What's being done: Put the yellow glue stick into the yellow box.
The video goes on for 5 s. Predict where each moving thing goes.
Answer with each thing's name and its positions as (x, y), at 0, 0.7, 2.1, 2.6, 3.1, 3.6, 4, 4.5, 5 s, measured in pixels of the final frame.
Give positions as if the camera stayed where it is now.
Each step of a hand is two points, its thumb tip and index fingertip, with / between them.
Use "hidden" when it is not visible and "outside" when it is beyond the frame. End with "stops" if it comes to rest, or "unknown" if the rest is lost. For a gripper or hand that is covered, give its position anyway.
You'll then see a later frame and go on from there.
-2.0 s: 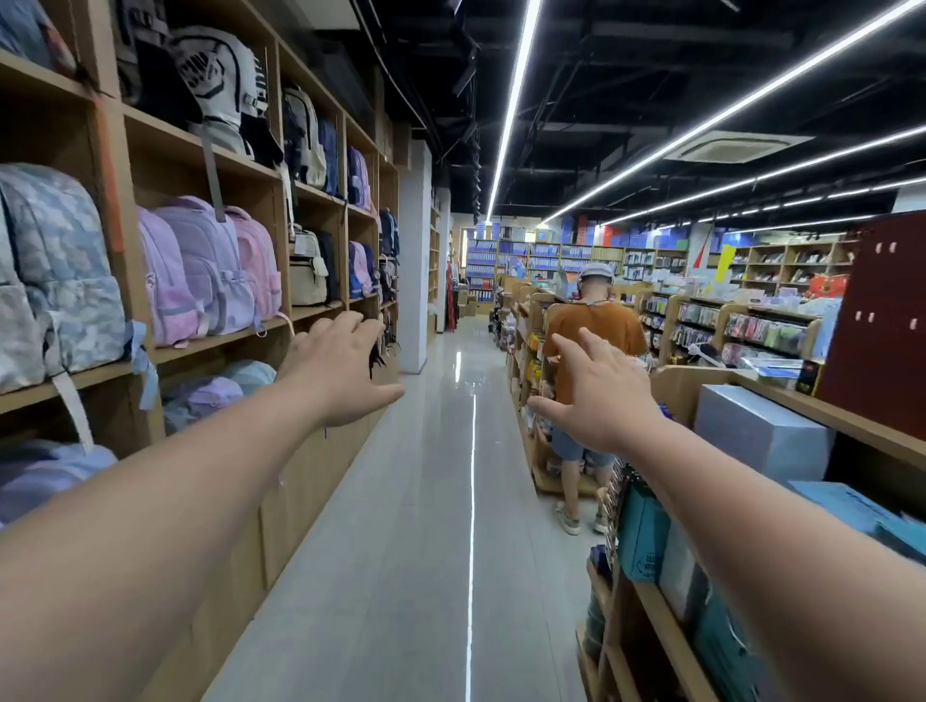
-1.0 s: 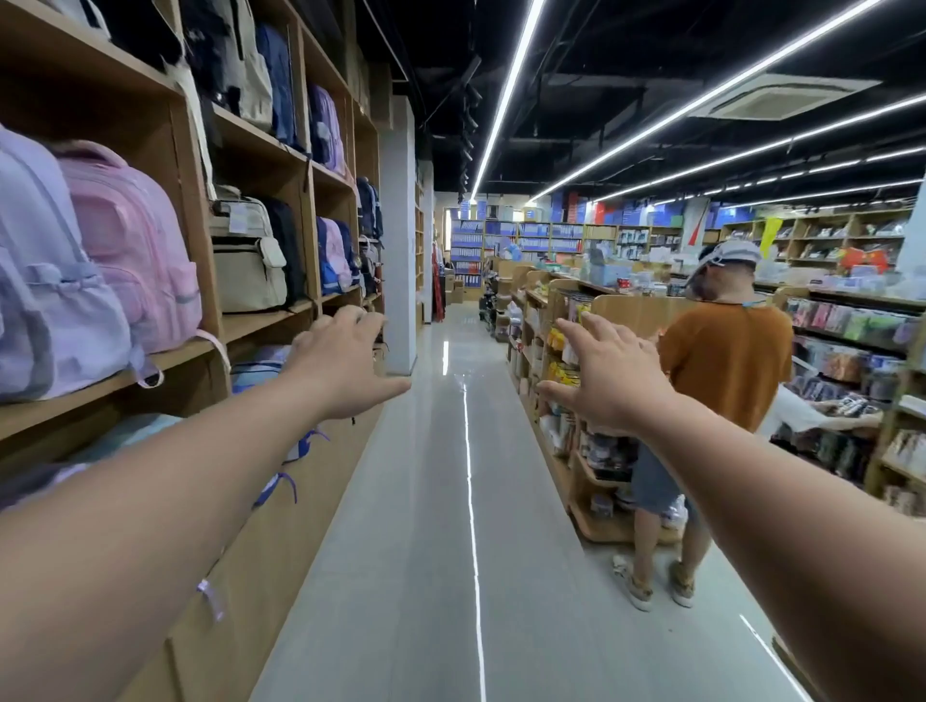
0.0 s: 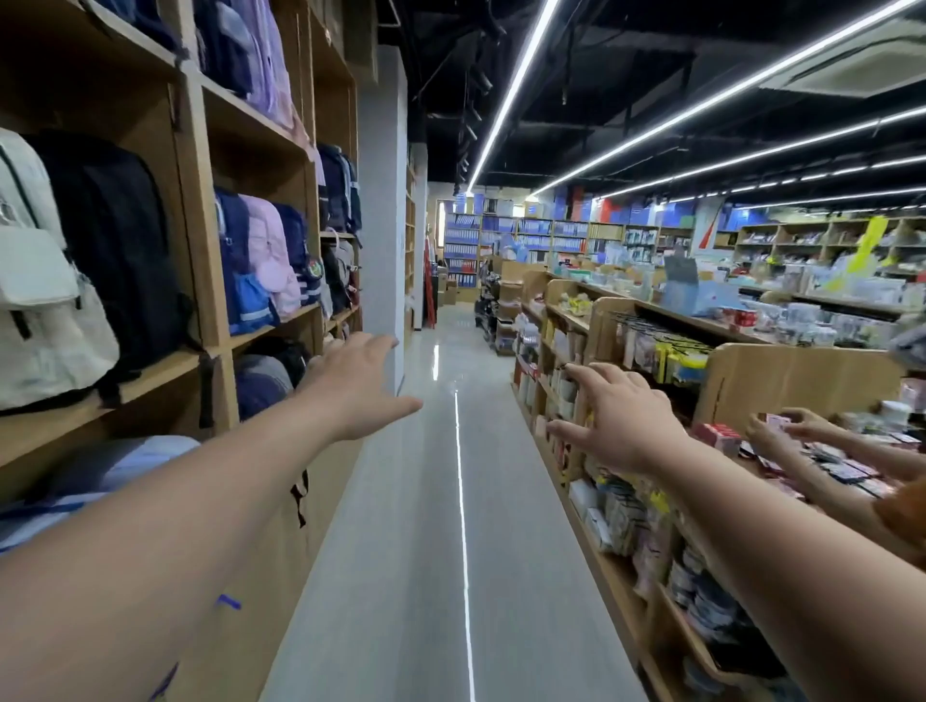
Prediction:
green display box: hidden hidden (615, 317) (615, 317) (615, 317) (612, 320) (602, 318) (598, 313) (595, 311)
left hand: (424, 398)/(393, 334) (466, 315)/(452, 291) (537, 300)/(533, 292) (567, 305)/(570, 298) (586, 318)/(590, 316) (586, 317)/(591, 320) (586, 317)/(591, 320) (578, 313)/(582, 312) (575, 314)/(578, 315)
right hand: (542, 419)/(568, 356) (513, 322)/(525, 301) (551, 307)/(561, 302) (574, 309)/(587, 307) (595, 315)/(605, 314) (601, 323)/(605, 325) (591, 323)/(592, 323) (586, 321)/(590, 319) (583, 311)/(588, 314)

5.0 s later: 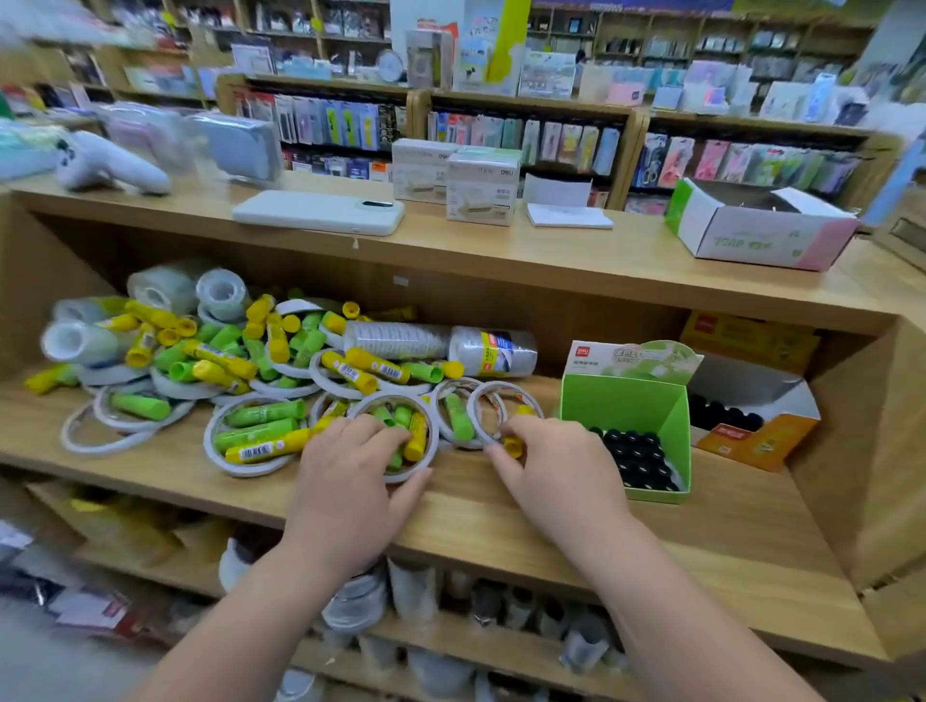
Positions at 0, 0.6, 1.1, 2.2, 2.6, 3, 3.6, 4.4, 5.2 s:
green display box: (627, 423) (628, 418) (617, 394) (610, 377) stops
yellow display box: (745, 394) (745, 394) (743, 387) (838, 447) (838, 447) (766, 456) (751, 485) (744, 484) (754, 460)
yellow glue stick: (517, 431) (740, 476) (703, 503) (756, 518) (732, 508) (765, 455) (689, 440) (681, 437) (688, 429)
left hand: (426, 469)/(400, 442) (613, 534)/(602, 503) (590, 445)/(581, 443) (711, 541)/(721, 547) (732, 495)/(747, 499) (688, 512)/(687, 487) (660, 511)/(665, 512) (663, 506)/(666, 506) (596, 477)/(597, 455)
right hand: (487, 436)/(501, 426) (818, 443)/(783, 467) (716, 426)/(706, 437) (851, 510)/(817, 516) (736, 517)/(762, 481) (767, 450)/(809, 418) (700, 439)/(699, 408) (694, 413)/(700, 417) (628, 444)/(617, 417)

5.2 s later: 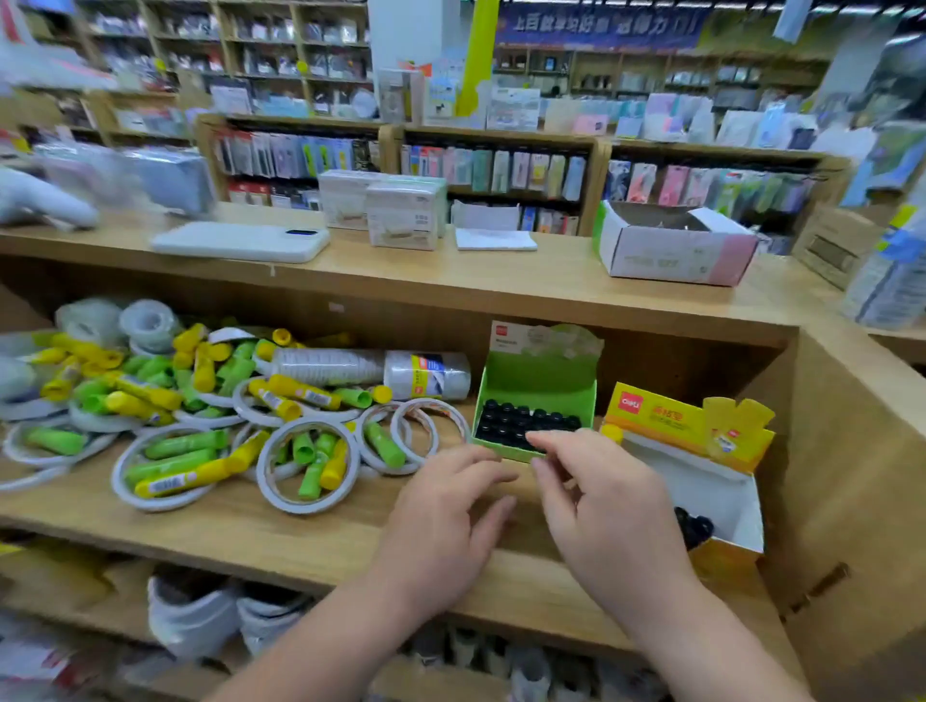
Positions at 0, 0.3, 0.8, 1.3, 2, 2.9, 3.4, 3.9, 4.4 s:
yellow display box: (687, 470) (687, 470) (687, 470) (687, 470) (687, 470) (668, 504) (663, 504) (654, 498) (669, 489)
yellow glue stick: (380, 394) (380, 394) (383, 394) (399, 394) (496, 465) (652, 456) (627, 464) (622, 462) (631, 462)
left hand: (508, 502)/(514, 479) (315, 479)/(308, 465) (331, 495)/(319, 469) (320, 485)/(323, 480) (472, 494)/(468, 465) (605, 520)/(598, 508) (606, 512)/(598, 503) (610, 527)/(590, 506) (341, 448)/(334, 430)
right hand: (536, 466)/(526, 439) (417, 472)/(413, 428) (374, 403)/(373, 375) (415, 397)/(415, 385) (524, 452)/(539, 433) (652, 438)/(669, 425) (629, 440)/(635, 429) (634, 446)/(628, 436) (410, 456)/(410, 437)

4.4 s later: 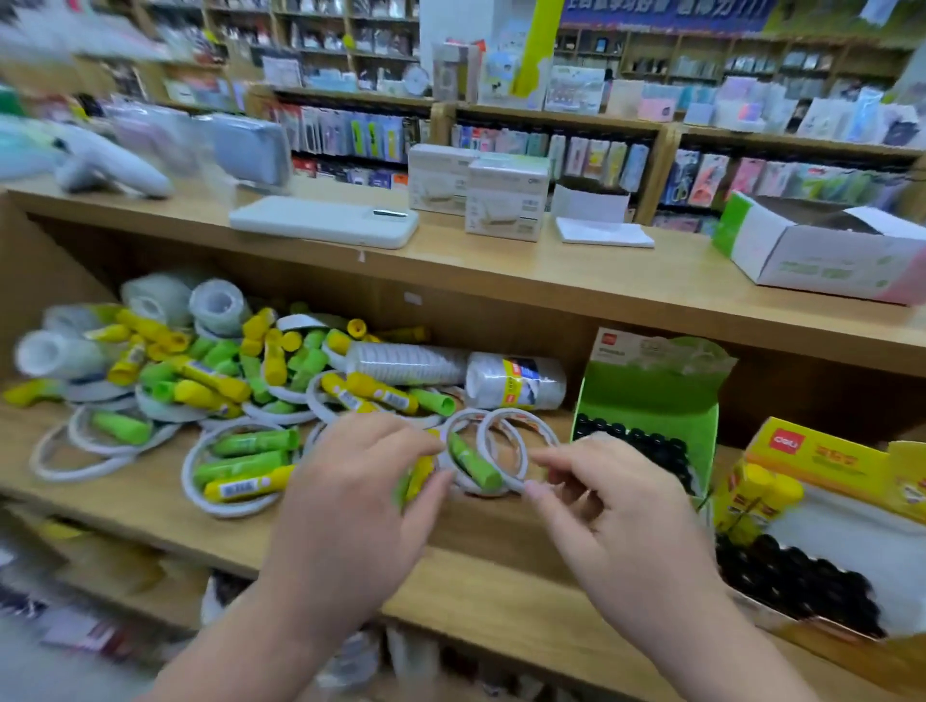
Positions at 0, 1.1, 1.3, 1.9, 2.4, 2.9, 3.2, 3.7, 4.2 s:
yellow glue stick: (421, 475) (427, 463) (446, 457) (426, 470) (442, 460) (595, 494) (881, 526) (814, 513) (790, 521)
yellow glue stick: hidden (325, 456) (328, 461) (303, 430) (266, 405) (443, 459) (618, 548) (650, 593) (667, 570)
yellow glue stick: (249, 485) hidden hidden hidden hidden (365, 529) (423, 550) (516, 582) (602, 613)
left hand: (444, 472)/(434, 450) (319, 468)/(329, 438) (315, 470)/(328, 445) (313, 446)/(324, 413) (321, 404)/(324, 384) (443, 395)/(468, 402) (662, 499)/(688, 499) (710, 548)/(732, 566) (724, 537)/(746, 508)
right hand: (528, 490)/(522, 464) (426, 478)/(435, 479) (480, 443)/(469, 452) (466, 460)/(442, 450) (481, 454)/(460, 440) (638, 478)/(627, 457) outside (842, 486)/(833, 469) (816, 496)/(806, 483)

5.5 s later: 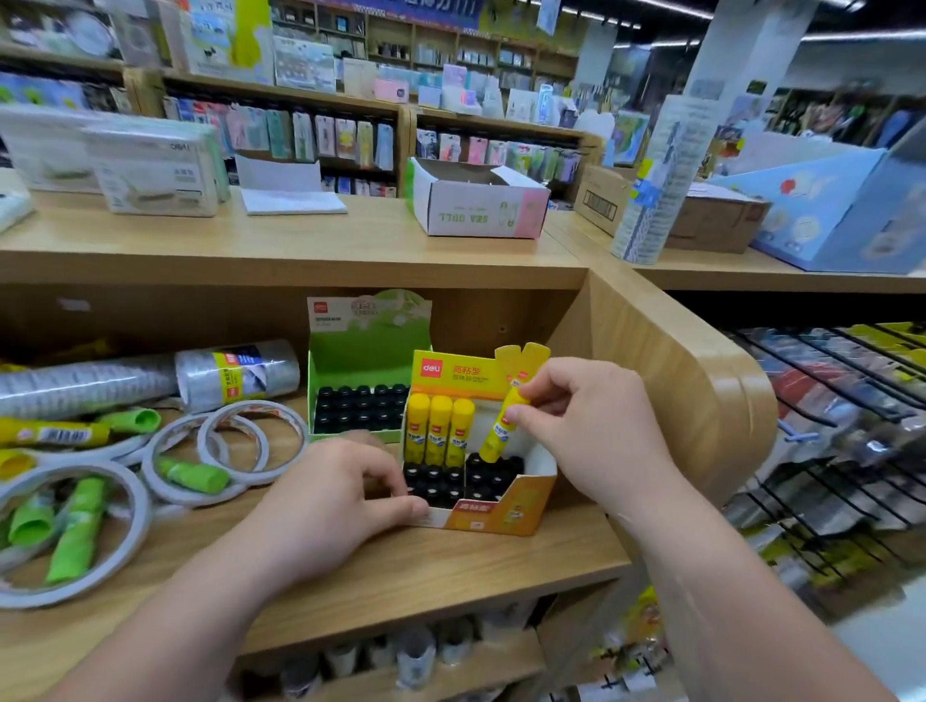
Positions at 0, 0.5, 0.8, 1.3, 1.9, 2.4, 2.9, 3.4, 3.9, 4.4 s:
yellow display box: (477, 449) (468, 448) (465, 444) (468, 448) (468, 448) (468, 448) (467, 445) (465, 440) stops
yellow glue stick: (505, 421) (472, 432) (473, 433) hidden hidden (473, 430) stops
yellow glue stick: hidden hidden hidden (332, 486) (462, 431) (509, 408) (495, 428) (496, 434) stops
left hand: (431, 502)/(406, 509) (414, 503)/(400, 484) (417, 500)/(398, 487) (237, 327)/(375, 328) (447, 392)/(482, 392) (437, 450)/(439, 430) (428, 505)/(405, 456) (425, 505)/(404, 459) (427, 500)/(398, 448) (30, 541)/outside
right hand: (509, 406)/(522, 405) (469, 407)/(484, 410) (476, 408)/(487, 414) (400, 426)/(396, 409) (484, 425)/(485, 400) (523, 384)/(533, 368) (496, 414)/(501, 404) (498, 415)/(502, 415) (493, 412)/(489, 404) (159, 484)/(161, 466)

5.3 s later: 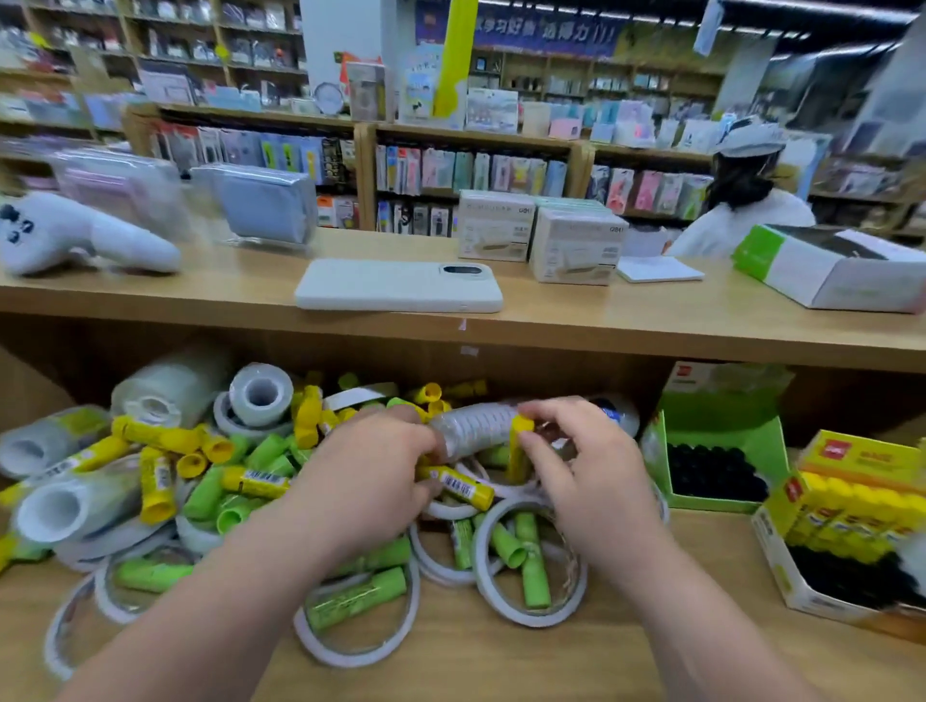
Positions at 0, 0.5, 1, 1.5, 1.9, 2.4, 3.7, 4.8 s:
yellow display box: (851, 533) (851, 533) (851, 533) (851, 533) (883, 533) (891, 536) (901, 537) (854, 534)
yellow glue stick: (519, 447) (546, 455) (678, 459) outside outside outside outside hidden
yellow glue stick: (454, 485) (461, 483) (590, 477) (812, 525) (790, 558) (783, 557) (804, 552) (824, 517)
left hand: (449, 474)/(448, 445) (458, 480)/(452, 452) (593, 468)/(571, 428) (815, 522)/(837, 513) (817, 564)/(827, 549) (819, 560)/(816, 539) (783, 529)/(828, 490) (814, 591)/(802, 555)
right hand: (525, 432)/(518, 413) (559, 448)/(560, 416) (714, 447)/(715, 413) outside outside outside outside (819, 491)/(835, 493)

